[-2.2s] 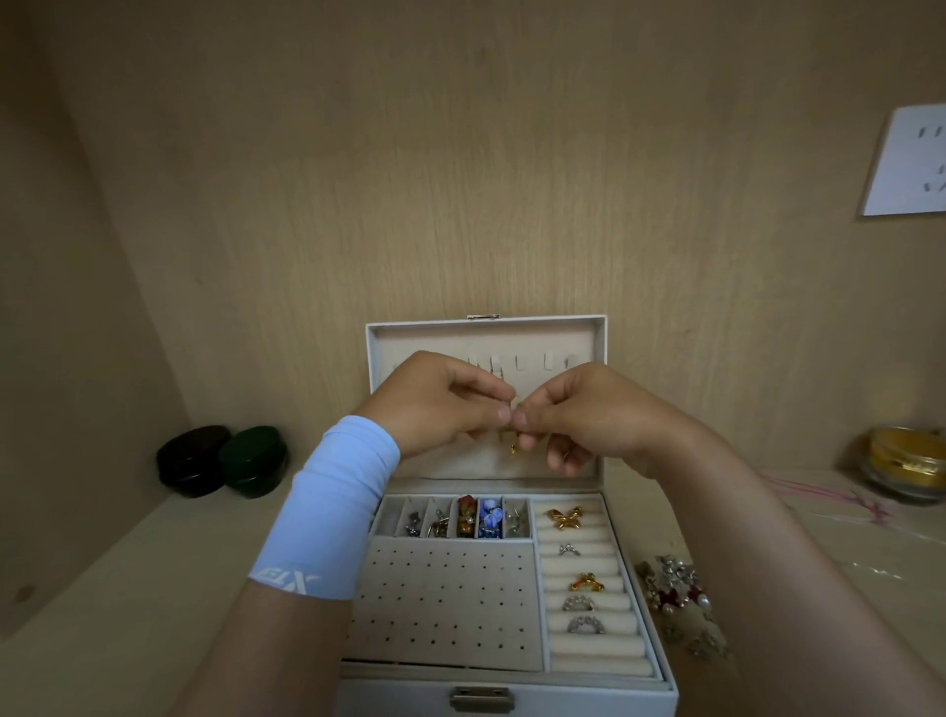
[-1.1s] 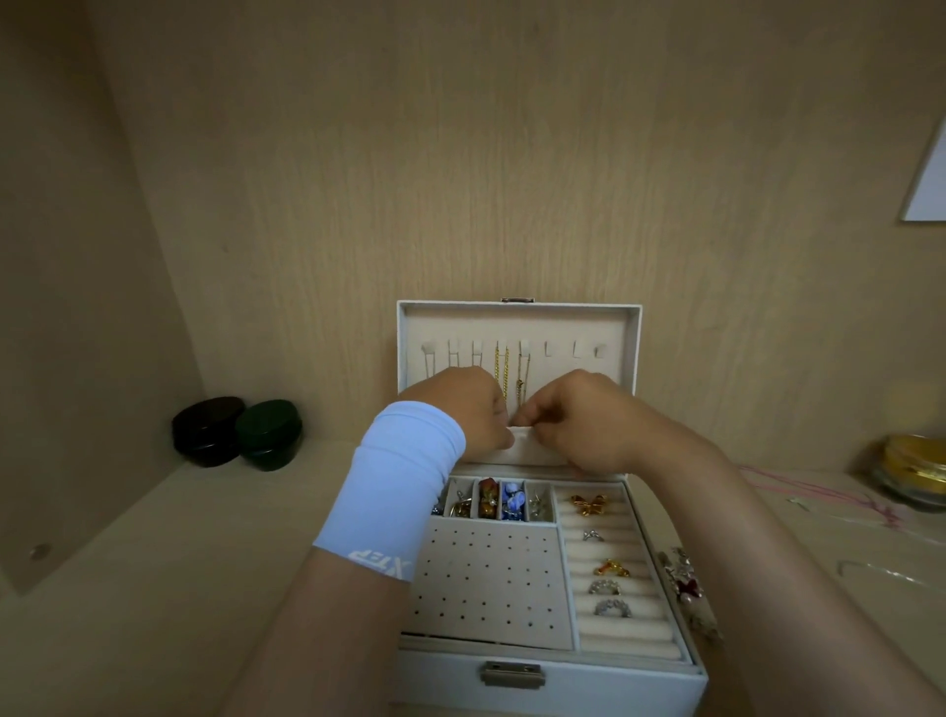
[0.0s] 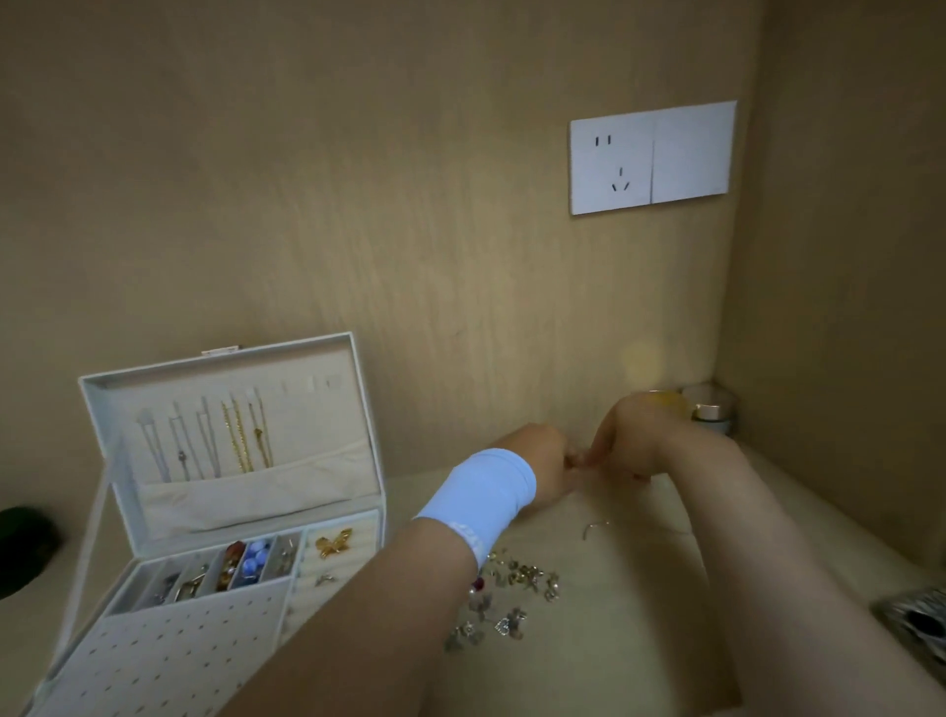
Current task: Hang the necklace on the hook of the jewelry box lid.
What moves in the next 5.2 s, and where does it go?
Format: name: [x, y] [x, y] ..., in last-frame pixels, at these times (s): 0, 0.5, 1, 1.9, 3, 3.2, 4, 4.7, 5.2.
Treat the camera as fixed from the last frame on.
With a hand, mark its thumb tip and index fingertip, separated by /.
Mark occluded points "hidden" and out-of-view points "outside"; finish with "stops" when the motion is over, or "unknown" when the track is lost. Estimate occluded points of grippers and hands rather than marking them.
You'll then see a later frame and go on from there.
thin silver necklace: [565, 472] [563, 461] [559, 449] [354, 477] [215, 455] [273, 491] [273, 438] [260, 391] [269, 408]
left hand: [580, 478]/[585, 471] [554, 478]/[552, 485] [516, 415]/[530, 428] [293, 421]/[300, 432] [179, 461]/[183, 475] [191, 499]/[191, 514] [259, 420]/[266, 433] [233, 391]/[231, 419] [251, 424]/[245, 460]
right hand: [591, 466]/[593, 468] [611, 501]/[602, 488] [550, 433]/[536, 446] [311, 421]/[311, 444] [255, 429]/[302, 451] [266, 387]/[278, 399] [276, 406]/[280, 433] [287, 362]/[291, 367] [293, 402]/[301, 419]

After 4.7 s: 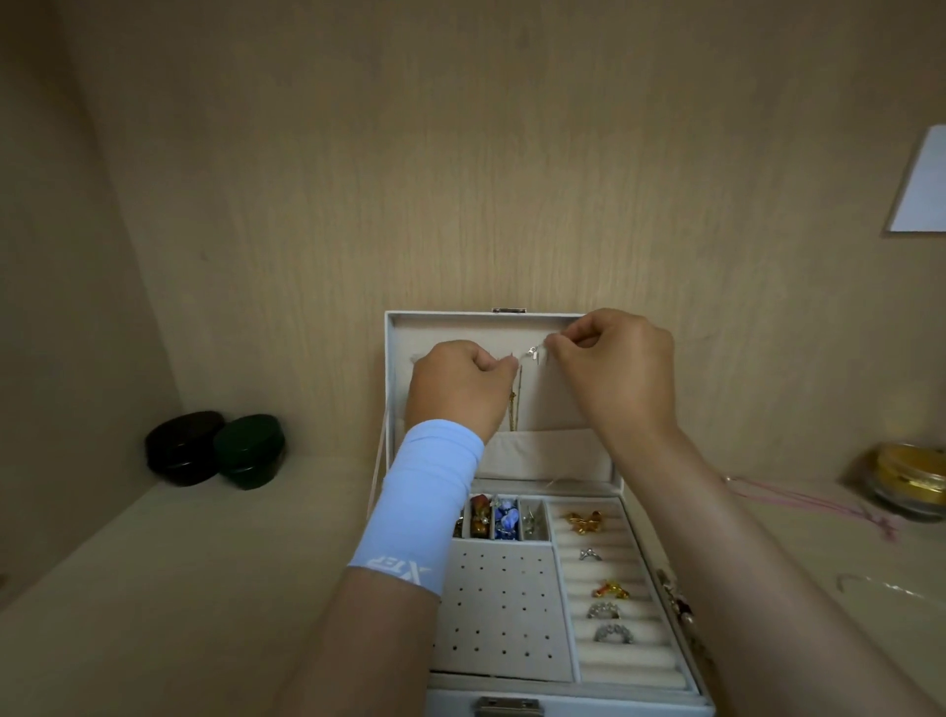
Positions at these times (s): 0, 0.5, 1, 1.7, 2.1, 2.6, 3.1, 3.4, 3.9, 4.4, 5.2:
thin silver necklace: [532, 356] [535, 374] [559, 406] [557, 404] [549, 403] [547, 389] stops
silver necklace with bow pendant: [890, 587] [890, 587] [890, 587] [890, 587] [890, 587] [890, 587] [890, 587] [890, 587] [890, 587] [926, 598] [888, 537]
left hand: [508, 351]/[500, 377] [516, 386]/[507, 419] [540, 416]/[545, 429] [566, 399]/[583, 412] [538, 386]/[542, 387] [514, 443]/[512, 450] [535, 443]/[525, 433] [568, 426]/[560, 416] [807, 515]/[800, 513] [845, 561]/[818, 554] [807, 447]/[824, 461]
right hand: [560, 333]/[562, 339] [553, 374]/[559, 391] [557, 380]/[546, 396] [566, 455]/[555, 462] [552, 402]/[549, 416] [551, 357]/[546, 371] [544, 420]/[531, 419] [600, 397]/[585, 398] [883, 548]/[863, 544] [882, 590]/[878, 579] [842, 481]/[849, 493]

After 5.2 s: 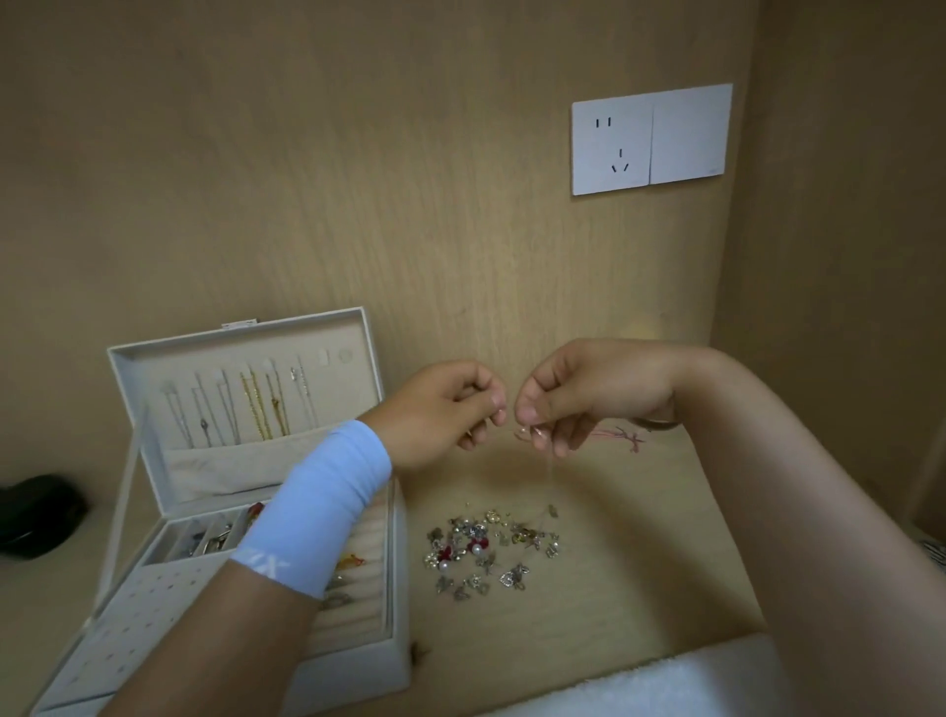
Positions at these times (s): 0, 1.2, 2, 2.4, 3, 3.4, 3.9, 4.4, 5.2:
silver necklace with bow pendant: [547, 458] [287, 466] [285, 481] [270, 465] [289, 412] [297, 394] [318, 355] [325, 373] [327, 350]
left hand: [501, 396]/[507, 406] [239, 410]/[265, 411] [256, 444]/[246, 468] [223, 391]/[211, 415] [198, 377]/[204, 411] [235, 362]/[204, 387] [269, 366]/[271, 404] [278, 385]/[279, 418] [296, 357]/[300, 379]
right hand: [521, 419]/[524, 429] [273, 432]/[272, 437] [270, 442]/[265, 459] [264, 398]/[272, 421] [300, 355]/[313, 378] [319, 360]/[317, 376] [334, 329]/[333, 335] [353, 359]/[344, 366] [340, 327]/[344, 336]

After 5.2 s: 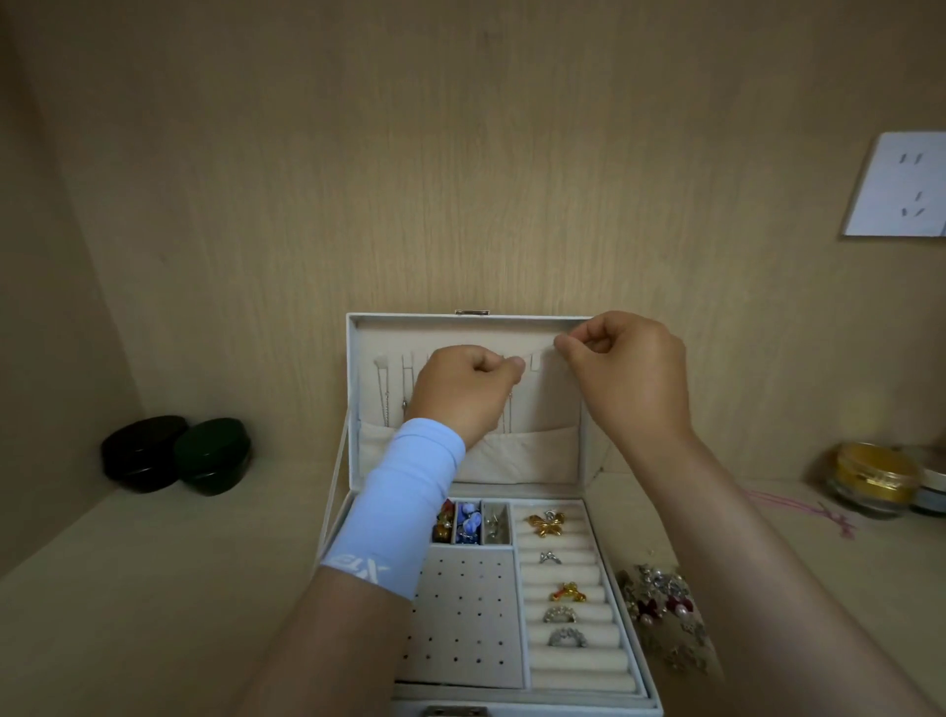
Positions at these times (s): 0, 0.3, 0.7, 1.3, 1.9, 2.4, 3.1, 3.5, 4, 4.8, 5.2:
silver necklace with bow pendant: [541, 355] [536, 350] [535, 368] [535, 405] [557, 402] [551, 431] [532, 400] [529, 399] [535, 393] stops
pink cord necklace: [795, 504] [795, 504] [795, 504] [795, 504] [795, 504] [795, 504] [795, 504] [795, 504] [795, 504] [840, 492] [900, 516]
left hand: [516, 356]/[519, 380] [509, 353]/[497, 386] [513, 382]/[497, 414] [544, 449]/[551, 455] [555, 425]/[562, 434] [548, 380]/[556, 384] [521, 449]/[500, 449] [524, 459]/[516, 450] [597, 437]/[594, 427] [714, 511]/[712, 499] [708, 490]/[707, 503]
right hand: [566, 334]/[569, 344] [575, 334]/[572, 342] [571, 349]/[563, 354] [528, 408]/[520, 427] [566, 379]/[565, 395] [540, 422]/[536, 436] [540, 371]/[531, 368] [522, 420]/[517, 407] [670, 399]/[662, 397] [749, 507]/[757, 501] [748, 489]/[743, 506]

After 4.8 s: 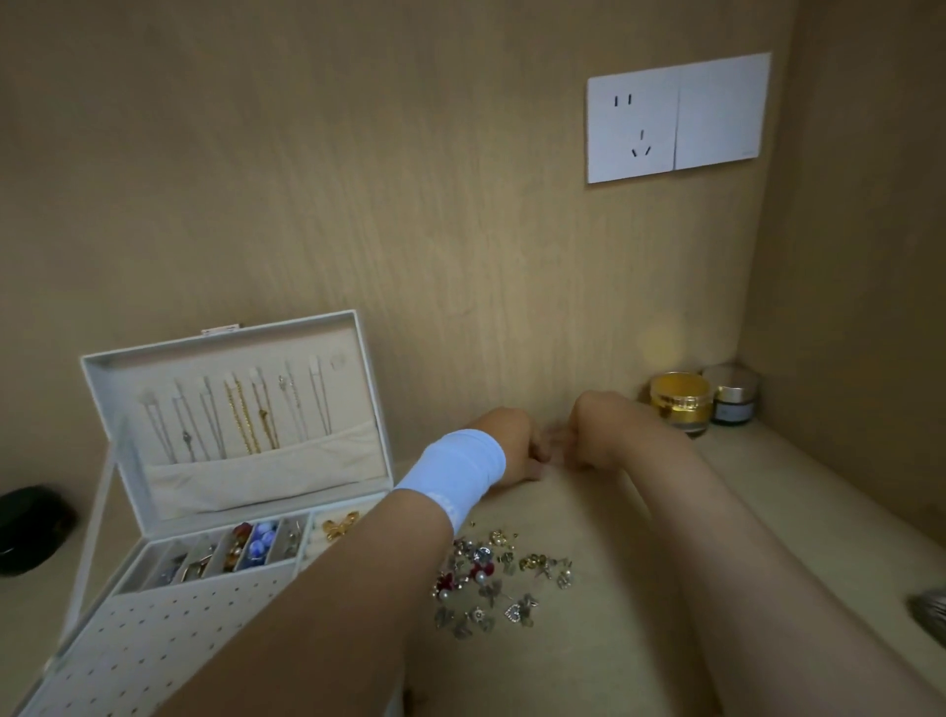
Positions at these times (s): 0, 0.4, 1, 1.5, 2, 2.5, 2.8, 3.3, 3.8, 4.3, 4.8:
pink cord necklace: [556, 441] [575, 454] [431, 429] [200, 457] [141, 473] [154, 481] [141, 476] [103, 455] [36, 491] [191, 465] [207, 465]
left hand: [539, 468]/[544, 456] [525, 451]/[529, 463] [423, 346]/[425, 361] [264, 381]/[267, 398] [241, 385]/[246, 395] [288, 395]/[303, 380] [285, 380]/[280, 377] [127, 326]/[129, 354] [169, 306]/[210, 281] [290, 393]/[292, 415] [297, 389]/[302, 405]
right hand: [574, 456]/[581, 449] [562, 441]/[560, 458] [477, 350]/[469, 371] [338, 422]/[333, 447] [234, 365]/[214, 388] [307, 345]/[281, 331] [320, 386]/[293, 356] [341, 346]/[329, 362] [256, 331]/[241, 350] [297, 377]/[284, 384] [308, 388]/[312, 411]

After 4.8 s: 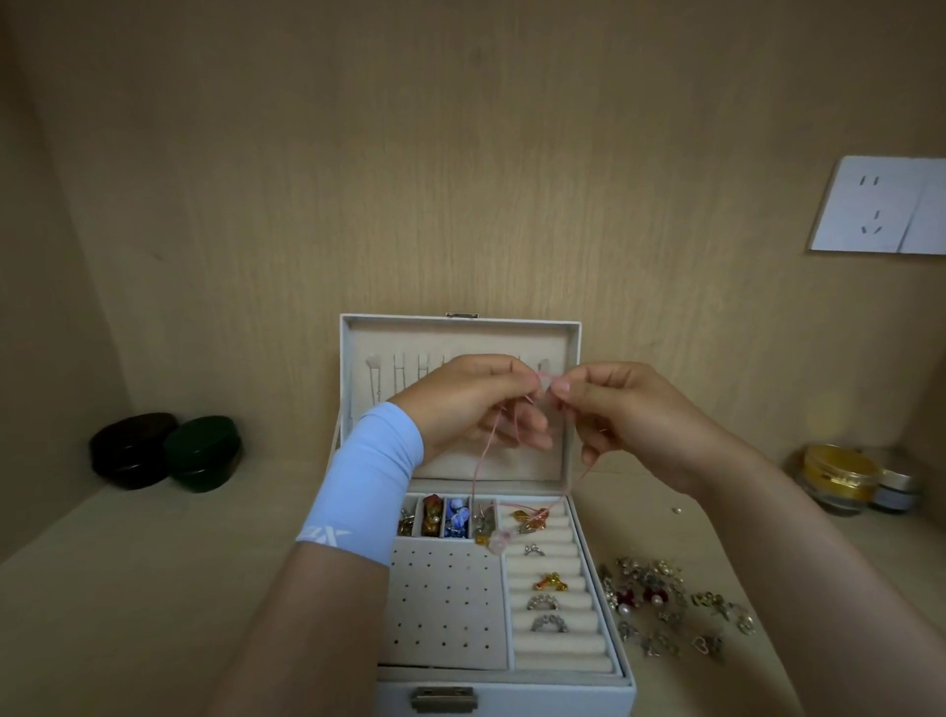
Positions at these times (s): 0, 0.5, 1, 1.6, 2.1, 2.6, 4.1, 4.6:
pink cord necklace: [520, 436] [532, 416] [541, 403] [539, 420] [537, 426] [539, 412] [530, 399] [534, 397]
left hand: [533, 384]/[539, 399] [533, 353]/[521, 381] [537, 409]/[545, 422] [544, 517]/[521, 497] [527, 490]/[525, 487] [528, 420]/[534, 403] [497, 460]/[511, 445] [507, 458]/[512, 441]
right hand: [551, 385]/[548, 407] [562, 347]/[566, 378] [545, 409]/[549, 437] [568, 454]/[566, 447] [536, 476]/[530, 445] [534, 406]/[526, 428] [537, 416]/[518, 418] [549, 411]/[516, 407]

